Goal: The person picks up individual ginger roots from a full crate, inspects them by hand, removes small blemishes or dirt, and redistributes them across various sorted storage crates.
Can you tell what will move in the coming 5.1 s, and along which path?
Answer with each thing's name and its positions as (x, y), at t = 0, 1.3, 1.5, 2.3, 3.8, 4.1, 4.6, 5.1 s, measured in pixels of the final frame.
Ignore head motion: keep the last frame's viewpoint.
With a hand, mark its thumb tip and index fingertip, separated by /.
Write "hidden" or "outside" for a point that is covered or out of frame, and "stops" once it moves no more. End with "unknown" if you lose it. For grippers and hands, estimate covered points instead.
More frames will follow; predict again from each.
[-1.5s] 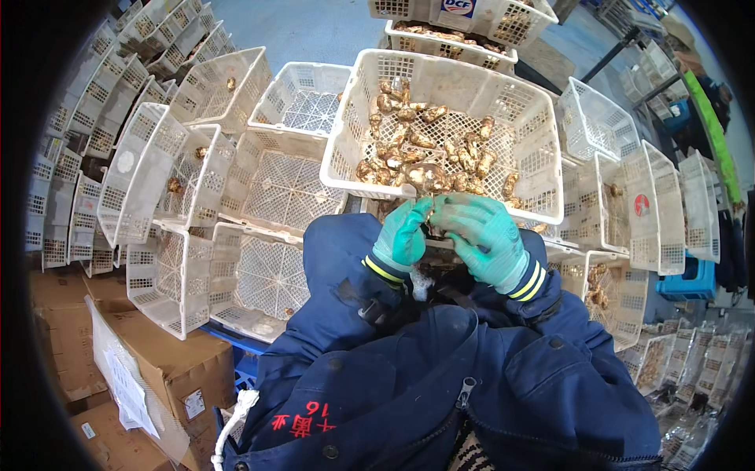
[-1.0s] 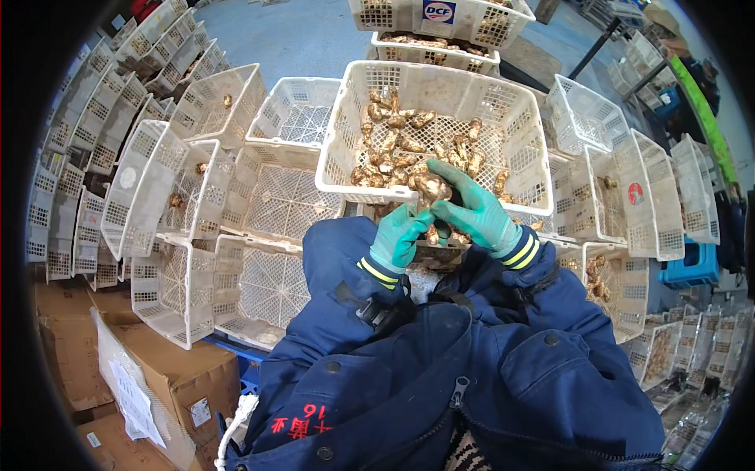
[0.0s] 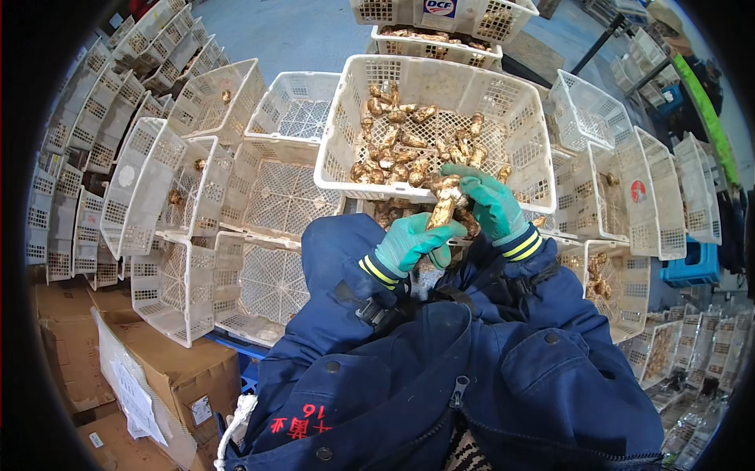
large mushroom with dark brown cap: (445, 200) (462, 199) (465, 200) (465, 209) (453, 188) (329, 148) (214, 229) hidden
left hand: (446, 230)/(457, 230) (451, 237)/(447, 234) (450, 239)/(443, 230) (442, 217)/(444, 208) (440, 215)/(449, 208) (332, 185)/(343, 181) (224, 248)/(227, 244) (196, 227)/(192, 220)
right hand: (464, 185)/(449, 171) (458, 219)/(448, 199) (462, 222)/(446, 197) (467, 229)/(461, 205) (449, 205)/(447, 188) (483, 179)/(478, 166) (480, 181)/(477, 175) (474, 183)/(470, 176)

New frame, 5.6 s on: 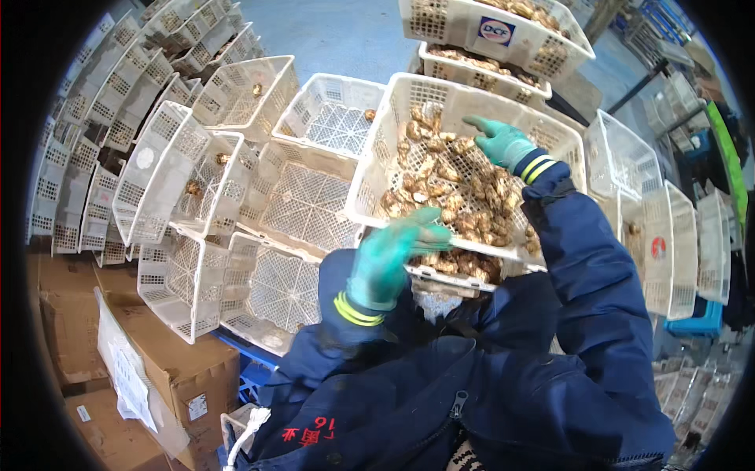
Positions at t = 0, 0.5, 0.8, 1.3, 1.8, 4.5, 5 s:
mushroom with flat cap and long stem: (460, 146) (434, 146) (464, 158) (458, 220) (476, 285) (607, 261) (586, 251)
left hand: (410, 229)/(433, 216) (467, 254)/(487, 248) (449, 242)/(464, 217) (457, 257)/(471, 249) (461, 276)/(489, 294) (451, 289)/(456, 292) (454, 286)/(459, 291)
right hand: (477, 138)/(467, 121) (434, 154)/(437, 144) (481, 160)/(461, 158) (506, 223)/(482, 219) (472, 260)/(478, 268) (595, 280)/(585, 259) (572, 277)/(590, 258)

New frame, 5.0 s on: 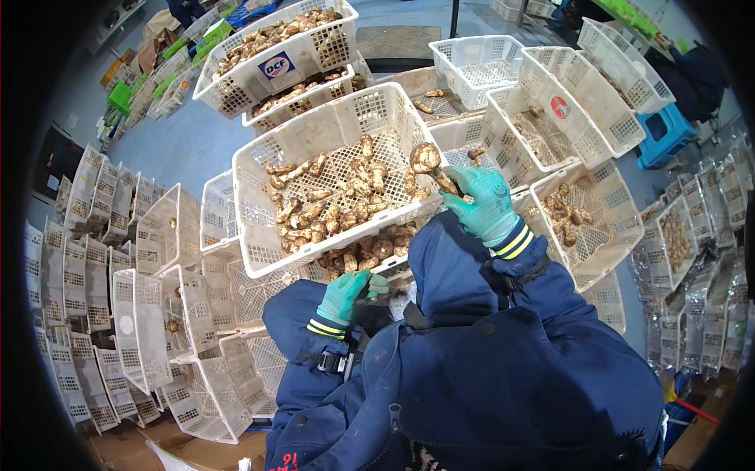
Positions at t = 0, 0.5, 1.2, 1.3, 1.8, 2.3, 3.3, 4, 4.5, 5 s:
mushroom with flat cap and long stem: (434, 168) (501, 165) hidden hidden hidden hidden hidden hidden hidden hidden
mushroom with tan cap and slender pale stem: (290, 174) (290, 174) (290, 174) (290, 174) (296, 179) (298, 182) (345, 259) (343, 254) (342, 223) (460, 159)
left hand: (366, 277)/(378, 277) (364, 278)/(378, 283) (384, 267)/(392, 271) (381, 266)/(393, 265) (389, 273)/(389, 257) (385, 268)/(392, 257) (366, 262)/(352, 254) (344, 265)/(375, 277) (345, 270)/(365, 281) (376, 274)/(382, 267)
right hand: (444, 198)/(446, 170) (496, 174)/(490, 177) (357, 123)/(346, 119) (328, 141)/(324, 133) (313, 181)/(313, 166) (315, 185)/(321, 177) (344, 230)/(336, 236) (349, 232)/(330, 240) (338, 236)/(356, 242) (454, 172)/(437, 165)

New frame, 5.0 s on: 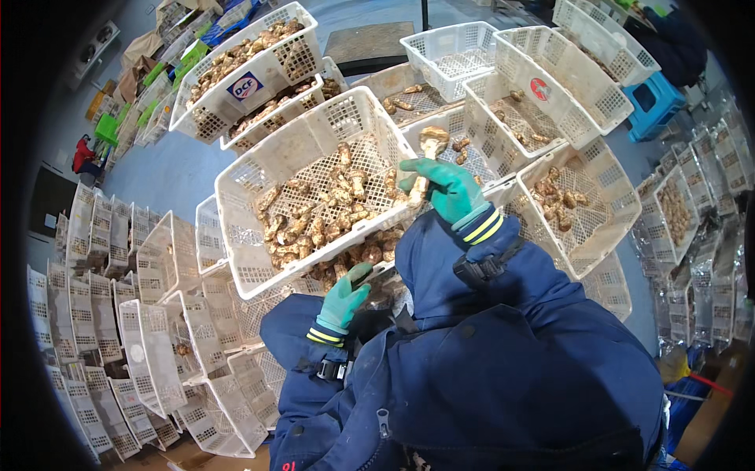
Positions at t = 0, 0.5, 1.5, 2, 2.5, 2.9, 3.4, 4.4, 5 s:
mushroom with tan cap and slender pale stem: (426, 161) (504, 103) hidden hidden hidden hidden hidden hidden hidden
mushroom with white-patched brown cap: hidden hidden (283, 232) (288, 260) (307, 268) (300, 270) (214, 341) (164, 330) (164, 330)
pale mushroom with bulbous stem: hidden hidden hidden hidden hidden hidden hidden (336, 196) (355, 173)
left hand: (362, 284)/(369, 276) (358, 278)/(377, 283) (343, 274)/(353, 262) (308, 271)/(306, 251) (309, 287)/(323, 272) (318, 289)/(337, 281) (223, 349)/(236, 335) (257, 306)/(277, 281) (310, 270)/(339, 253)
right hand: (423, 174)/(405, 169) (511, 100)/(494, 103) (288, 239)/(295, 224) (282, 234)/(287, 241) (313, 278)/(305, 263) (308, 281)/(302, 266) (349, 217)/(348, 206) (340, 169)/(338, 164) (360, 181)/(368, 171)

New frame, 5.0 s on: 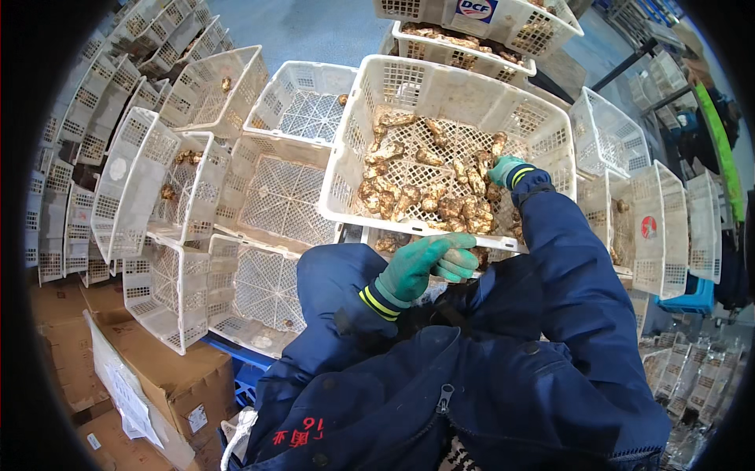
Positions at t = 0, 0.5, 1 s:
pale mushroom with bulbous stem: (486, 162) (464, 203) (472, 241)
left hand: (441, 244)/(469, 245) (449, 239)/(474, 238) (469, 273)/(473, 273)
right hand: (488, 174)/(497, 170) (478, 198)/(468, 169) (482, 244)/(464, 224)

